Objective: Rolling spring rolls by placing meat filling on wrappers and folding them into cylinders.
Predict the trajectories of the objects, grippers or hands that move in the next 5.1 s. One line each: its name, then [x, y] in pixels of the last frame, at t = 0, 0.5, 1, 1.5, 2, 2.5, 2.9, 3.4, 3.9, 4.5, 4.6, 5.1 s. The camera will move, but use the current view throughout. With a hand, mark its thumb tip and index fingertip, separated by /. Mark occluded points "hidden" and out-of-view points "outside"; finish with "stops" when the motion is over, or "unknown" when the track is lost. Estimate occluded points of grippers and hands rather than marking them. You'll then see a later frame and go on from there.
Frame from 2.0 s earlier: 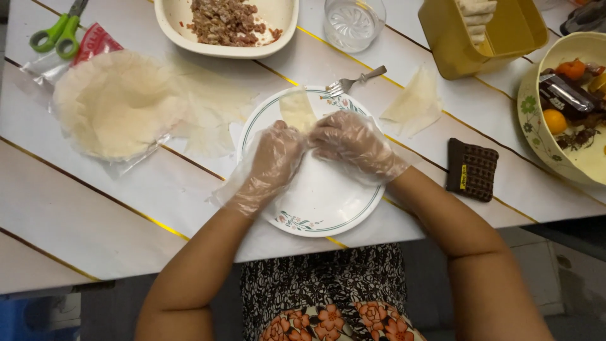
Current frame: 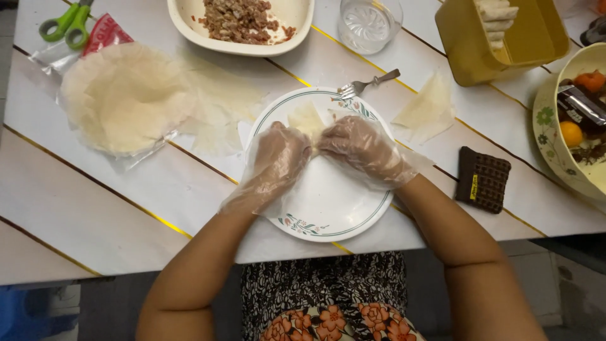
left hand: [279, 129]/[278, 133] [311, 165]/[305, 155] [312, 155]/[308, 152] [314, 162]/[311, 156] [315, 156]/[311, 153] [290, 122]/[287, 126] [291, 131]/[289, 134] [311, 138]/[305, 140] [275, 118]/[272, 116] [311, 136]/[306, 137] [310, 137]/[306, 138] [308, 140]/[303, 142]
right hand: [323, 148]/[315, 142] [322, 151]/[317, 137] [324, 156]/[323, 150] [324, 152]/[322, 146] [331, 145]/[329, 142] [326, 143]/[325, 137] [321, 144]/[321, 138] [327, 141]/[326, 130] [343, 135]/[332, 126] [328, 135]/[324, 132] [327, 134]/[321, 132] [327, 129]/[327, 126]

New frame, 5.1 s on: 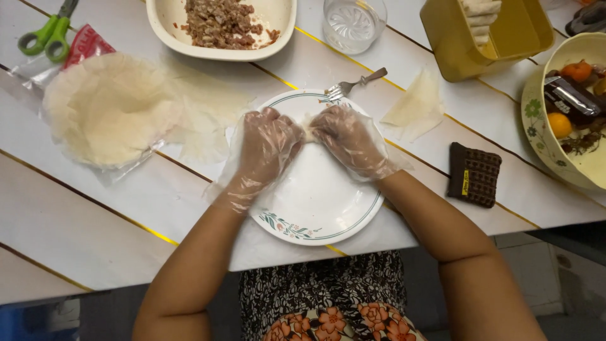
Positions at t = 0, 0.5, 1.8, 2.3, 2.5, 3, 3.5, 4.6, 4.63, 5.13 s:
rolled spring roll: [307, 133] [309, 141] [317, 135] [321, 133] [320, 132] [322, 136] [330, 137] [320, 129] [318, 129] [325, 125]
left hand: [297, 143]/[292, 144] [301, 146]/[298, 151] [316, 143]/[312, 126] [321, 141]/[318, 127] [306, 134]/[313, 119] [305, 132]/[311, 126] [313, 144]/[314, 133] [308, 133]/[308, 121] [308, 135]/[307, 122] [314, 141]/[313, 125]
right hand: [314, 131]/[314, 129] [313, 141]/[314, 134] [321, 146]/[318, 126] [320, 142]/[318, 121] [324, 138]/[319, 123] [330, 139]/[327, 126] [331, 144]/[328, 133] [324, 129]/[324, 119] [323, 130]/[322, 121] [318, 137]/[316, 117]

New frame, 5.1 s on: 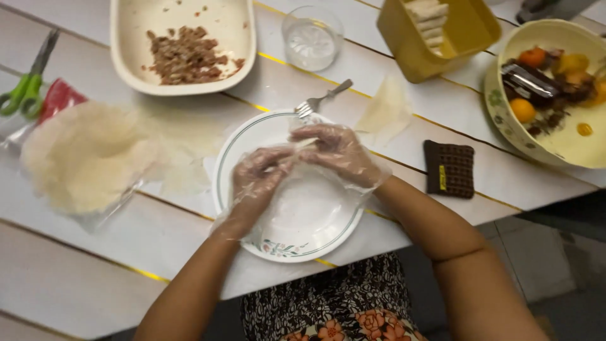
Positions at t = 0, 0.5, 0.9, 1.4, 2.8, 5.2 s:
rolled spring roll: [302, 146] [398, 49] [444, 23] outside [431, 6] [431, 6]
left hand: [291, 164]/[288, 148] [272, 155]/[275, 138] [259, 146]/[260, 133] [268, 151]/[272, 143] [252, 154]/[267, 135] [246, 145]/[252, 134]
right hand: [294, 160]/[290, 141] [413, 50]/[420, 32] [459, 16]/[459, 9] outside outside outside

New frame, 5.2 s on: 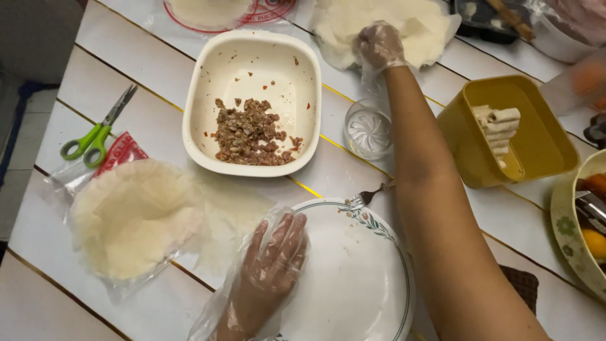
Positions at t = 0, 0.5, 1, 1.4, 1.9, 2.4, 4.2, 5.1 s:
thin round spring roll wrapper: [388, 27] [388, 29] outside [308, 287] stops
left hand: [298, 251]/[306, 237] [285, 257]/[297, 244] [139, 223]/[129, 190] [136, 231]/[127, 202] [167, 214]/[159, 201] [146, 218]/[148, 198] [140, 211]/[130, 204] [145, 213]/[145, 194]
right hand: [359, 48]/[365, 41] outside [314, 288]/[311, 284] [336, 180]/[332, 175] [263, 126]/[257, 126] [262, 132]/[252, 128] [291, 107]/[300, 105] [268, 123]/[281, 109]

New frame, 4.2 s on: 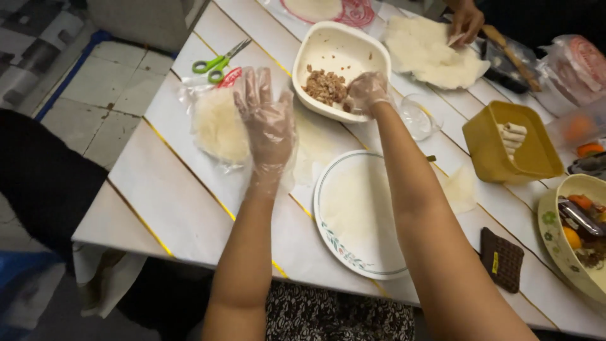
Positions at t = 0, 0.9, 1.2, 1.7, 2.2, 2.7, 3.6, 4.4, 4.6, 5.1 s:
left hand: [285, 96]/[281, 90] [285, 101]/[282, 92] [284, 100]/[283, 90] [286, 98]/[284, 92] [287, 95]/[269, 73] [287, 94]/[269, 73] [287, 97]/[266, 71] [289, 98]/[267, 69] stops
right hand: [354, 90]/[359, 92] [348, 87]/[357, 82] [343, 87]/[341, 84] [348, 80]/[341, 74] [347, 83]/[339, 79] [355, 101]/[356, 95] [353, 94]/[351, 90] [360, 82]/[348, 74] [352, 91]/[344, 87] [352, 91]/[354, 90]

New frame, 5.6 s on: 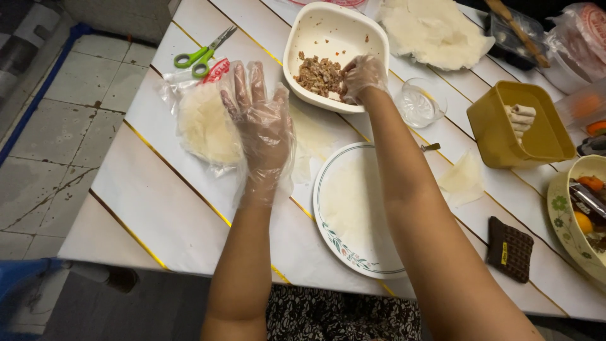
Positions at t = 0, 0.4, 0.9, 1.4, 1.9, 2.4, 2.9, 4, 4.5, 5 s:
thin round spring roll wrapper: [354, 205] [354, 205] [354, 205] [354, 205] [354, 205] [354, 205] [354, 205] [374, 193] [372, 187] [372, 185]
small portion of meat filling: hidden hidden hidden [371, 60] [371, 204] [364, 214] [364, 214] [382, 210] stops
left hand: [284, 96]/[258, 65] [283, 96]/[259, 66] [285, 97]/[260, 66] [287, 98]/[264, 73] [316, 115]/[298, 98] [328, 123]/[320, 112] [354, 175]/[348, 165] [355, 203]/[360, 187] [359, 190]/[370, 185] [375, 212]/[373, 203]
right hand: [336, 96]/[353, 89] [341, 93]/[360, 84] [343, 96]/[362, 85] [376, 55]/[376, 59] [379, 213]/[372, 199] [384, 179]/[381, 178] [395, 180]/[382, 173] [386, 214]/[382, 204] [394, 213]/[389, 201] [405, 205]/[400, 193]

